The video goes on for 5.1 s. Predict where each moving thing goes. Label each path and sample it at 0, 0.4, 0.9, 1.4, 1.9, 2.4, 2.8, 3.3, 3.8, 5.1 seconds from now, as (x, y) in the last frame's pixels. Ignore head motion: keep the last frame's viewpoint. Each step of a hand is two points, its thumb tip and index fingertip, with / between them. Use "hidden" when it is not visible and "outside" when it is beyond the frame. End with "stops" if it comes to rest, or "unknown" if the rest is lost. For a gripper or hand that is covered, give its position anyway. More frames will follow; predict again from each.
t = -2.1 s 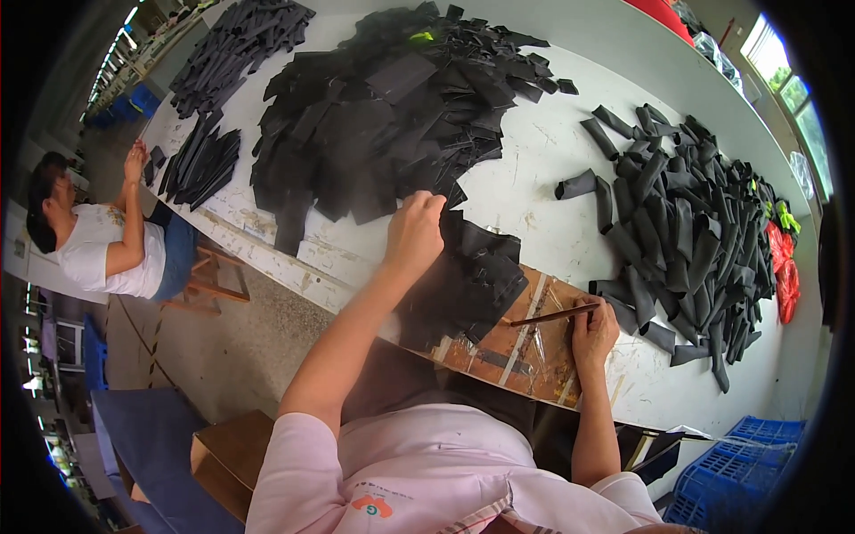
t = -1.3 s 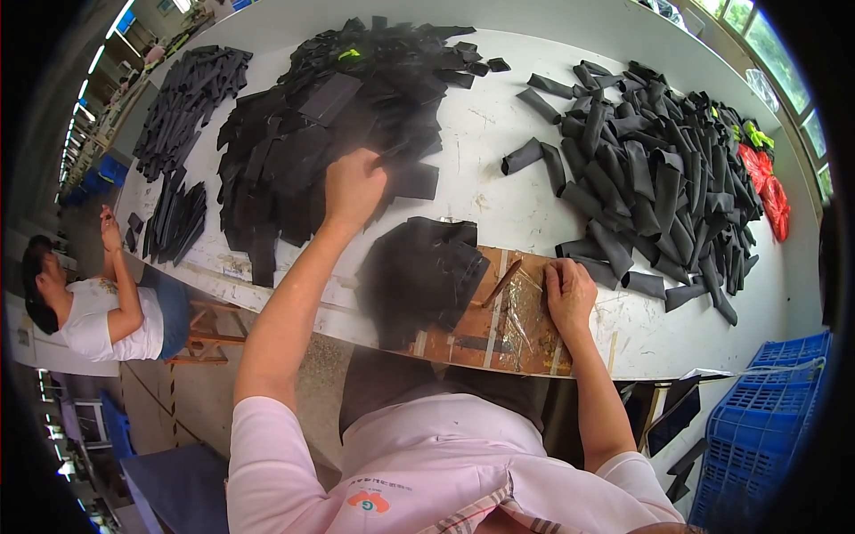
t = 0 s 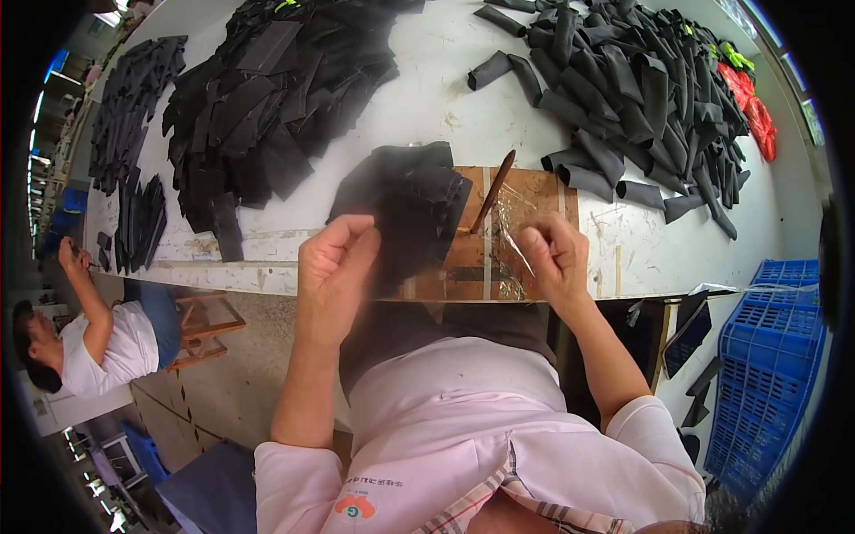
black fabric sleeve: (390, 247) (464, 270) (480, 282) (469, 281) (462, 291) (469, 288) (468, 288) (455, 294) (459, 290) (465, 269)
left hand: (374, 230)/(383, 223) (433, 270)/(435, 268) (437, 285)/(446, 285) (450, 299)/(450, 298) (433, 296)/(436, 283) (444, 306)/(447, 291) (440, 300)/(444, 294) (451, 318)/(443, 308) (440, 301)/(433, 292) (438, 297)/(440, 287)
right hand: (526, 236)/(526, 233) (447, 296)/(451, 270) (478, 277)/(484, 268) (489, 293)/(485, 276) (493, 303)/(482, 288) (487, 296)/(485, 282) (484, 296)/(483, 284) (449, 349)/(467, 302) (468, 304)/(468, 289) (461, 310)/(468, 292)

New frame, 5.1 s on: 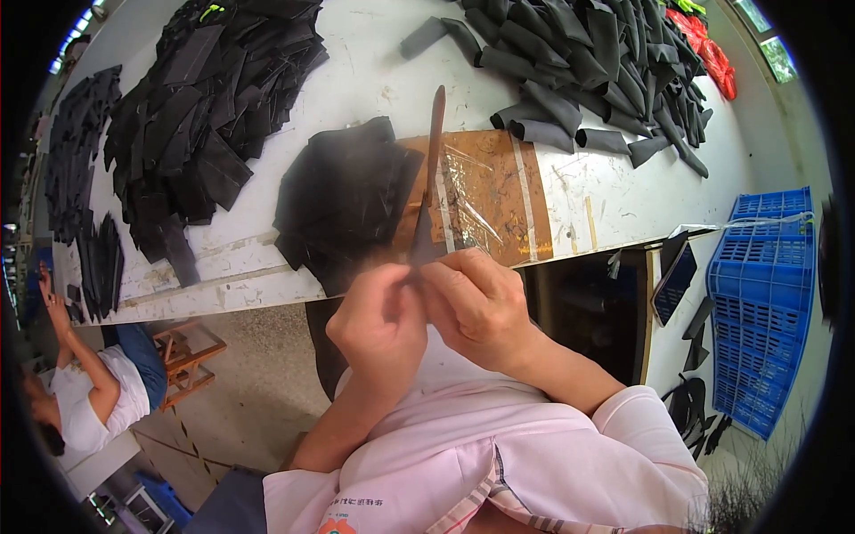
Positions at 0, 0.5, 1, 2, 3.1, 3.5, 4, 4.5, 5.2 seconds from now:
black fabric sleeve: (423, 247) (415, 249) (437, 287) (405, 153) (415, 150) (431, 181) (359, 143) (447, 148) (397, 160)
left hand: (400, 282)/(400, 271) (416, 302)/(406, 273) (415, 315)/(404, 286) (347, 122)/(426, 62) (368, 156)/(387, 120) (401, 181)/(409, 152) (333, 159)/(350, 146) (477, 162)/(466, 146) (324, 117)/(357, 120)
right hand: (428, 292)/(430, 271) (432, 287)/(432, 283) (447, 268)/(446, 285) (441, 101)/(452, 154) (422, 124)/(442, 167) (430, 151)/(430, 180) (423, 189)/(455, 158) (436, 193)/(444, 184) (423, 199)/(456, 185)

